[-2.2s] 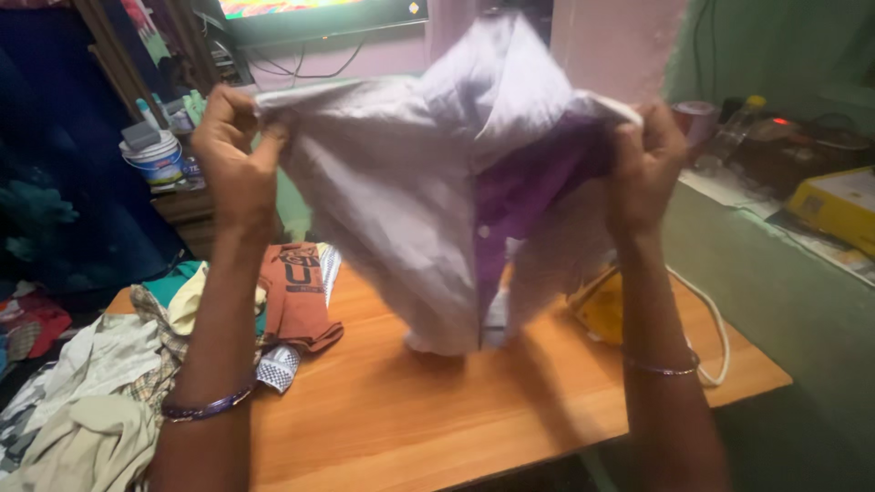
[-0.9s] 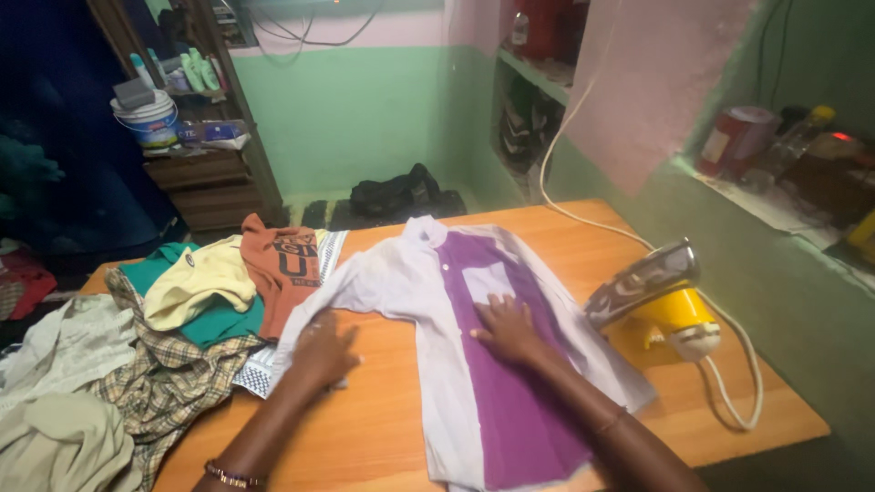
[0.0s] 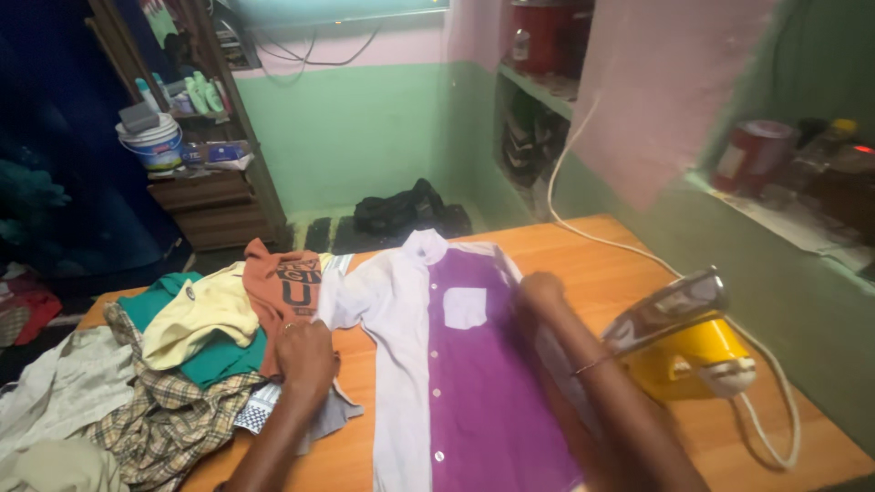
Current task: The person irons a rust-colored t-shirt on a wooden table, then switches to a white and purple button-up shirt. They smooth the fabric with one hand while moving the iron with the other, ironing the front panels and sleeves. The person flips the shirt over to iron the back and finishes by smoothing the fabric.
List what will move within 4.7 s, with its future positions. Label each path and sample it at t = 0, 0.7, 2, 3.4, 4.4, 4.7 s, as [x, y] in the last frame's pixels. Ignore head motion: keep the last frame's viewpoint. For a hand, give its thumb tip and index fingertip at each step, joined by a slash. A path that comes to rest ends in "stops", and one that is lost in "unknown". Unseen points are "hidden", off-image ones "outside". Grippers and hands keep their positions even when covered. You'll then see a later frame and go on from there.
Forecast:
white and purple button-up shirt: [444, 362] [451, 393] [469, 383] stops
yellow electric iron: [680, 344] [680, 344] [680, 344] [689, 341] [541, 358] [540, 319]
left hand: [332, 341]/[315, 314] [380, 430]/[367, 393] [513, 346]/[518, 337] [499, 427]/[483, 384] outside outside
right hand: [529, 309]/[535, 303] [535, 374]/[540, 372] [539, 440]/[546, 396] [702, 366]/[721, 347] [535, 314]/[534, 329] [532, 279]/[540, 288]

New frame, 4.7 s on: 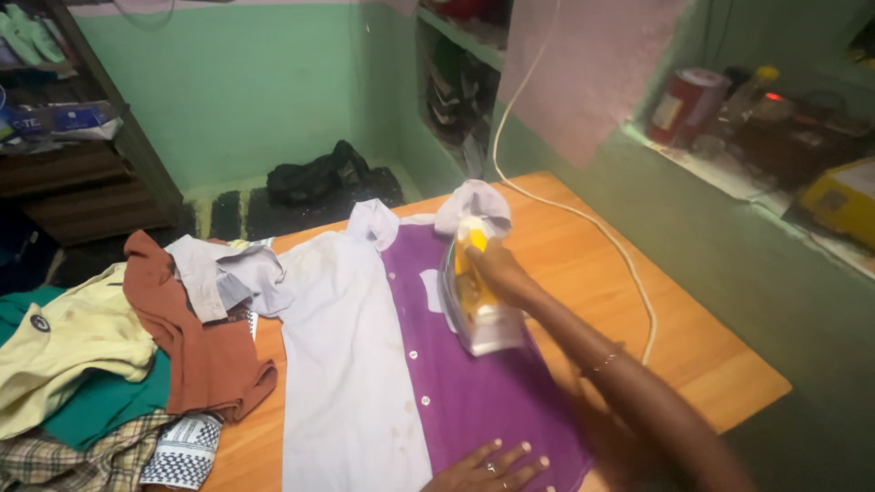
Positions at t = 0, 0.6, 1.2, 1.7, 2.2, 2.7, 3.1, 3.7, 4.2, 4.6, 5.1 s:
yellow electric iron: [479, 290] [472, 299] [471, 299] [489, 331] [490, 340] [473, 291] [503, 369] [478, 309] [534, 382] [502, 324] [517, 364]
left hand: outside/[539, 484] [495, 463]/[509, 440] [428, 337]/[415, 303] [426, 336]/[406, 300] [422, 338]/[406, 304] [421, 338]/[406, 305] [420, 338]/[404, 304] [417, 337]/[404, 305] [420, 340]/[407, 312] outside/[506, 463] outside/[503, 483]
right hand: [469, 249]/[477, 258] [456, 258]/[477, 257] [460, 257]/[474, 220] [480, 295]/[491, 250] [482, 307]/[487, 260] [461, 261]/[466, 221] [495, 337]/[499, 283] [465, 276]/[466, 235] [527, 350]/[527, 299] [487, 289]/[498, 247] [508, 328]/[511, 279]

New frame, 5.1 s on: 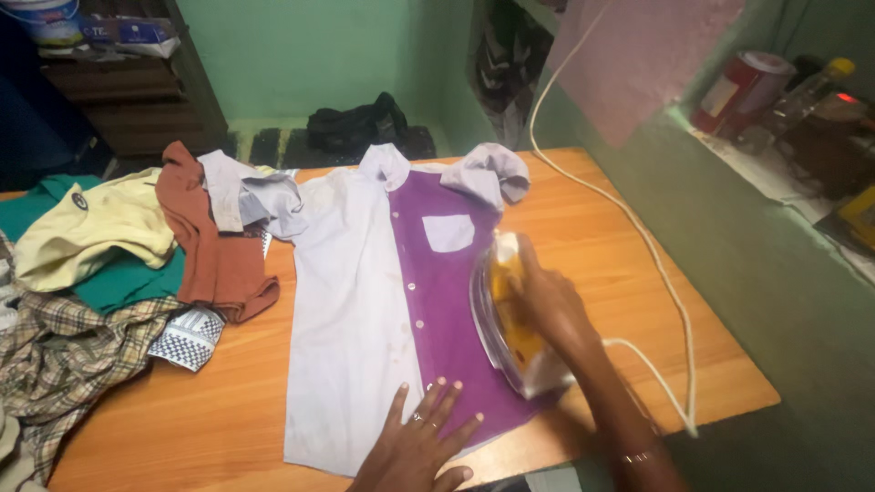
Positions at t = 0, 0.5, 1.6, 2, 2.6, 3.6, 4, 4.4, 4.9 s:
yellow electric iron: [515, 317] [511, 271] [510, 279] [522, 331] [493, 275] [492, 308] [471, 324] [459, 292] [479, 341]
left hand: [473, 470]/[480, 413] [463, 419]/[465, 408] [441, 330]/[423, 286] [441, 330]/[422, 286] [424, 272]/[424, 262] [376, 326]/[368, 289] [438, 405]/[404, 324] [442, 422]/[397, 326] [443, 423]/[411, 330]
right hand: [512, 279]/[524, 234] [501, 233]/[519, 192] [504, 243]/[520, 203] [519, 296]/[528, 251] [486, 239]/[504, 198] [478, 272]/[491, 221] [461, 285]/[472, 239] [449, 255]/[465, 213] [476, 307]/[494, 257]

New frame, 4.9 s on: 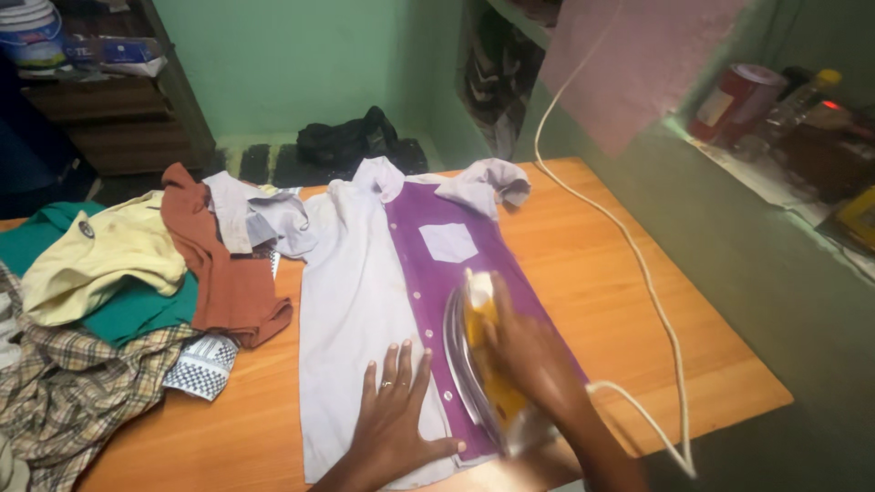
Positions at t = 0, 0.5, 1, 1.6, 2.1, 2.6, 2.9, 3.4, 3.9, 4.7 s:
yellow electric iron: [492, 362] [481, 345] [473, 314] [517, 381] [492, 275] [523, 355] [510, 324] [505, 349] [485, 321] [488, 344]
left hand: [460, 448]/[422, 354] [460, 450]/[422, 359] [455, 449]/[419, 361] [454, 453]/[419, 356] [461, 435]/[429, 333] [464, 438]/[432, 332] [463, 438]/[433, 331] [456, 443]/[424, 330] [456, 440]/[420, 335] [458, 432]/[410, 337]
right hand: [487, 328]/[501, 276] [470, 302]/[484, 254] [466, 282]/[478, 237] [505, 335]/[519, 281] [484, 240]/[498, 202] [517, 317]/[523, 267] [501, 291]/[507, 243] [499, 316]/[510, 265] [476, 287]/[479, 240] [478, 306]/[485, 260]

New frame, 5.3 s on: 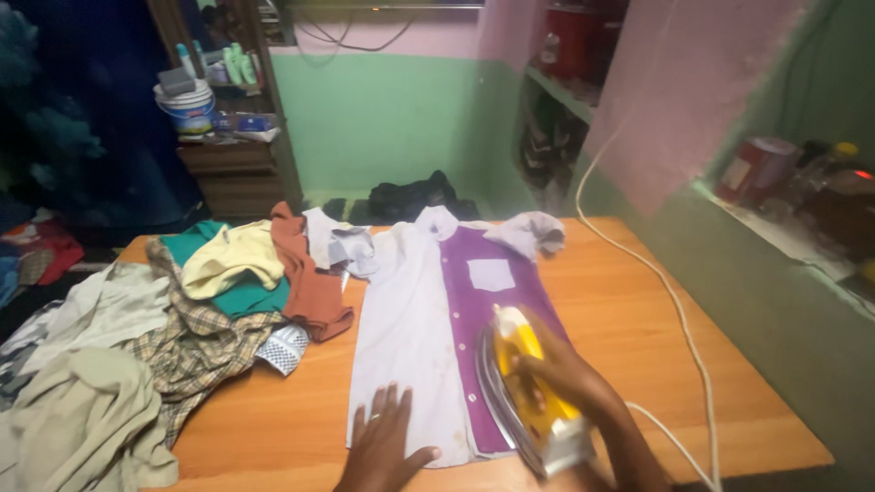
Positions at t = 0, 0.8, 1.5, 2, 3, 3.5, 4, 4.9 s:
yellow electric iron: [529, 390] [431, 354] [430, 348] [433, 349] [483, 287] [493, 264] [506, 269] [491, 257]
left hand: [435, 455]/[403, 394] [390, 459]/[394, 443] [370, 290]/[381, 282] [369, 304]/[370, 288] [467, 410]/[472, 389] [504, 412]/[523, 394] [507, 417]/[523, 401] [501, 408]/[511, 381]
right hand: [520, 363]/[521, 307] [415, 314]/[431, 275] [415, 316]/[428, 276] [419, 325]/[417, 279] [476, 263]/[474, 234] [490, 244]/[487, 225] [502, 249]/[511, 233] [485, 229]/[498, 218]

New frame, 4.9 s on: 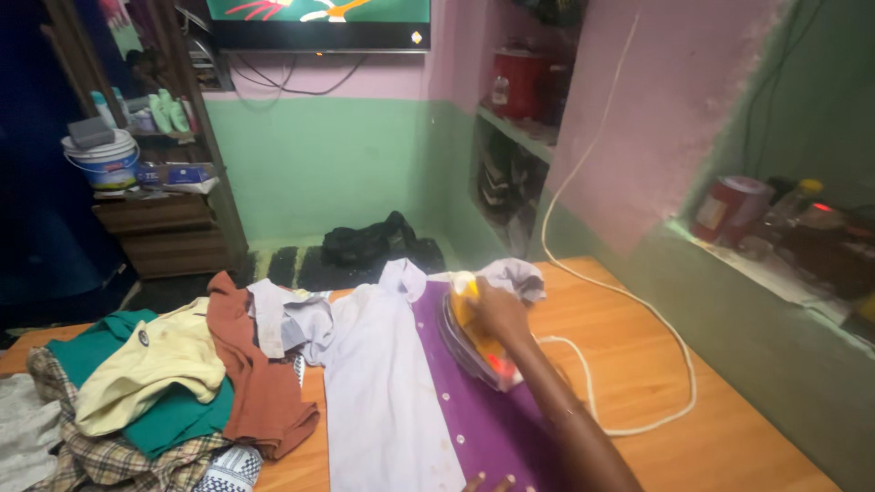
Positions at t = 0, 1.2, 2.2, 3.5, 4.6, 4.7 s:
yellow electric iron: [477, 332] [459, 310] [487, 340] [490, 365] [478, 351] [469, 332]
left hand: outside/[518, 484] [471, 413]/[440, 371] [474, 421]/[440, 376] [473, 420]/[431, 374] [449, 409]/[419, 362] [448, 409]/[418, 362]
right hand: [468, 301]/[480, 286] [453, 287]/[466, 272] [476, 310]/[490, 297] [482, 331]/[487, 305] [470, 319]/[481, 304] [462, 305]/[472, 292]

